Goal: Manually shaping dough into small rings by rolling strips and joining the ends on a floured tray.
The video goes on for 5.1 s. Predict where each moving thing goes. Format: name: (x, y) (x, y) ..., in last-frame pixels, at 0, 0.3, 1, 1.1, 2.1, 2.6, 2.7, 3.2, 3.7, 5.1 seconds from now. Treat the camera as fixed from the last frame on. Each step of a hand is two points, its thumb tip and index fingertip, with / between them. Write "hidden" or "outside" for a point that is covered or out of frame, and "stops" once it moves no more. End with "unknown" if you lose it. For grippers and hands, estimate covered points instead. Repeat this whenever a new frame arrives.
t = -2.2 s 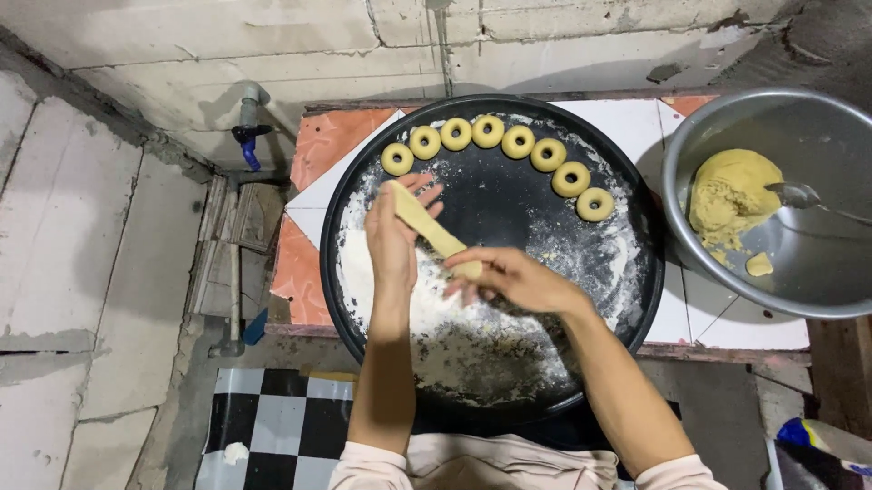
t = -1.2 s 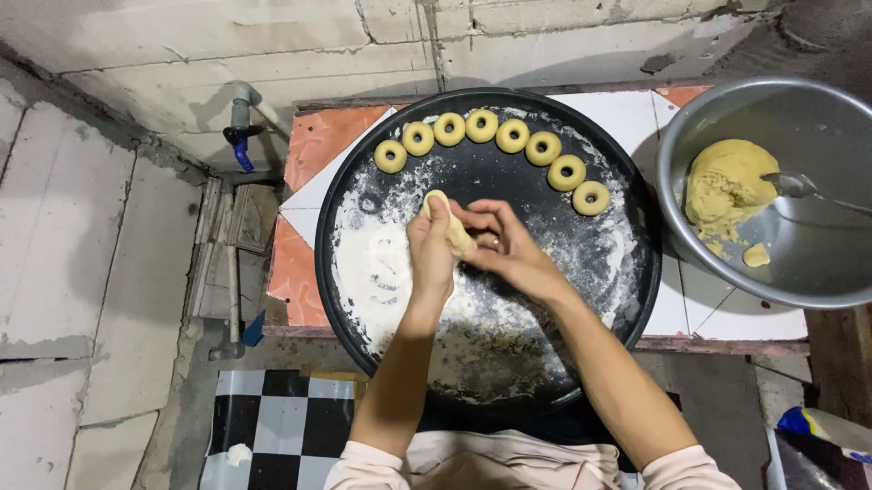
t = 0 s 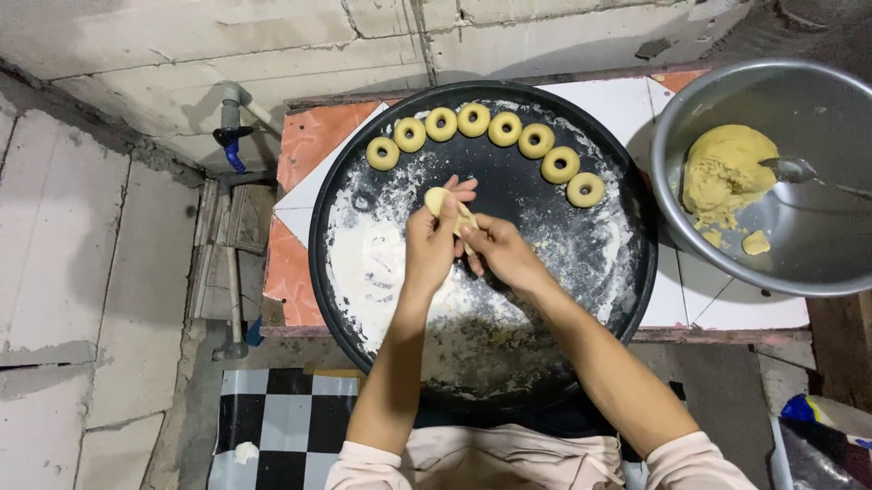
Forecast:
small piece of yellow dough: (451, 212) (441, 211) (465, 217) (469, 223) (425, 224) (462, 208) (469, 204) (505, 189) (487, 216) (468, 200)
left hand: (454, 196)/(479, 195) (419, 189)/(450, 185) (477, 211)/(482, 188) (490, 224)/(482, 187) (405, 188)/(418, 187) (412, 208)/(451, 179) (415, 199)/(450, 176) (496, 224)/(501, 182) (483, 231)/(475, 200) (457, 220)/(444, 201)
right hand: (467, 229)/(457, 229) (460, 230)/(451, 235) (494, 206)/(494, 191) (503, 199)/(497, 187) (481, 220)/(473, 206) (471, 224)/(456, 213) (487, 207)/(470, 226) (501, 203)/(512, 163) (478, 220)/(483, 195) (471, 201)/(475, 195)

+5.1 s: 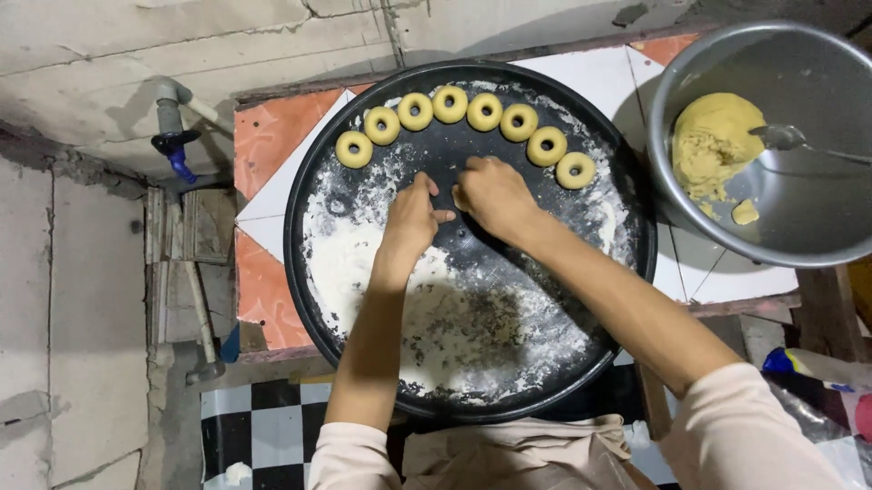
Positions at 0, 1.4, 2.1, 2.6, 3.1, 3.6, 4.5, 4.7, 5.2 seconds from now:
right hand: (465, 199)/(469, 193) (475, 192)/(461, 177) (460, 211)/(472, 204) (457, 189)/(460, 178) (469, 199)/(473, 173) (453, 192)/(457, 182) (456, 175)/(453, 161) (466, 207)/(462, 186) (459, 181)/(465, 168)

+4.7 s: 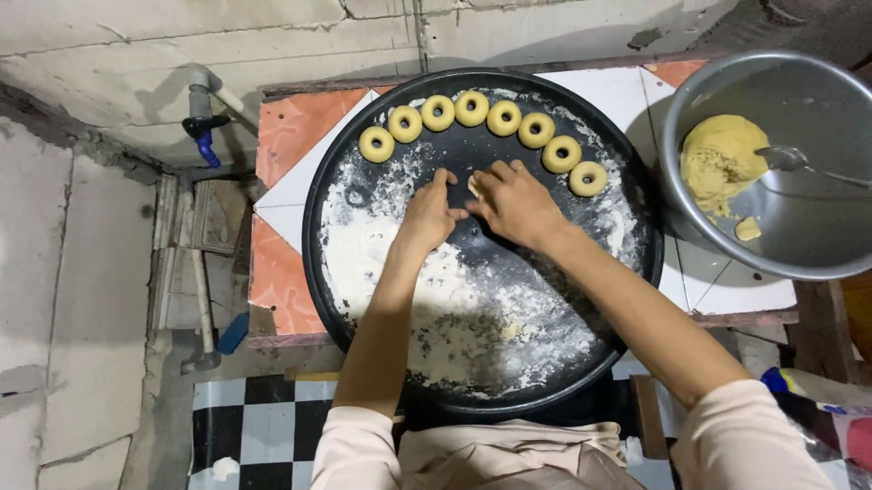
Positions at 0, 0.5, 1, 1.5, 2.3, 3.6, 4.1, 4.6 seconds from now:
right hand: (483, 201)/(480, 181) (475, 180)/(482, 167) (486, 203)/(486, 182) (487, 194)/(478, 157) (475, 196)/(470, 179) (472, 176)/(463, 157) (492, 220)/(484, 212) (479, 185)/(472, 179)

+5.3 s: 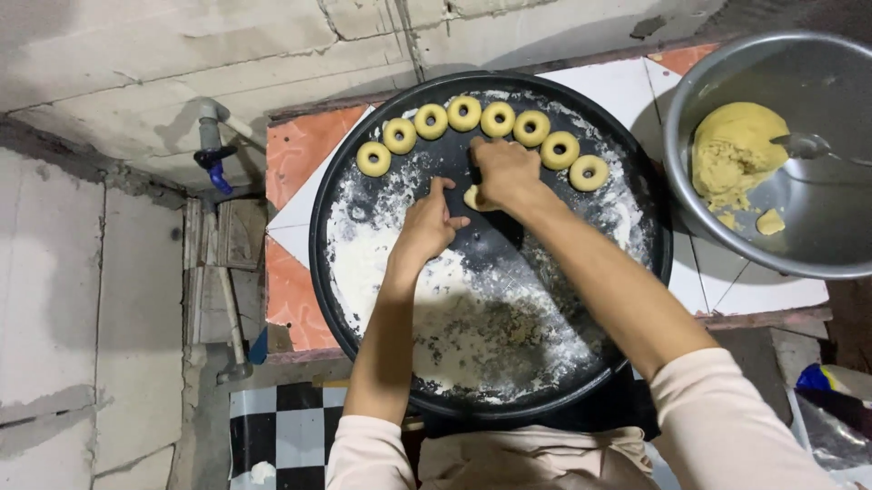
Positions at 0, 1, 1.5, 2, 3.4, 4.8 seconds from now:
small piece of yellow dough: (477, 197) (468, 195) (463, 194) (459, 191) (477, 199) (476, 187)
right hand: (487, 198)/(480, 161) (469, 178)/(467, 177) (470, 173)/(473, 179) (470, 184)/(467, 193) (489, 219)/(481, 205) (484, 177)/(476, 157)

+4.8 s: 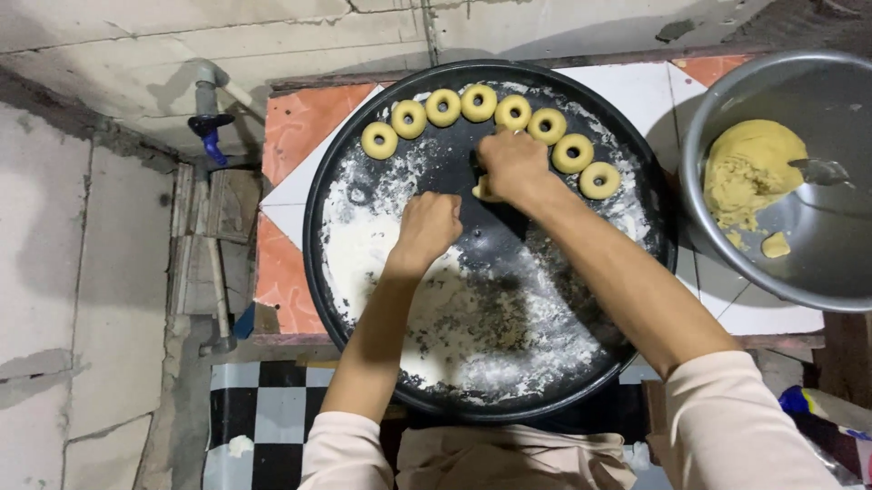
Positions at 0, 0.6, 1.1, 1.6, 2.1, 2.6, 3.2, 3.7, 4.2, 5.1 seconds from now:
right hand: (495, 179)/(489, 157) (501, 209)/(487, 191) (494, 169)/(498, 158) (487, 207)/(485, 188) (495, 204)/(501, 168) (507, 215)/(494, 192) (498, 187)/(500, 178) (502, 212)/(499, 204) (494, 183)/(495, 176) (487, 177)/(482, 172)

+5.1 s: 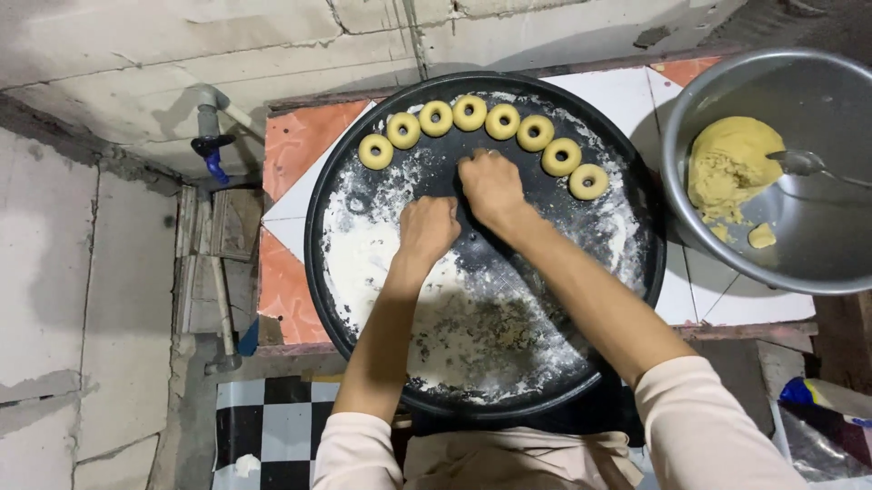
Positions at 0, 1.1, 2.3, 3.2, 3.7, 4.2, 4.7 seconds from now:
small piece of yellow dough: hidden hidden (473, 193) (461, 190) (450, 180) (452, 175) (480, 205)
right hand: (477, 181)/(472, 177) (470, 181)/(471, 176) (481, 215)/(481, 203) (464, 183)/(468, 178) (461, 166)/(458, 148) (473, 195)/(468, 176) (489, 223)/(496, 199)

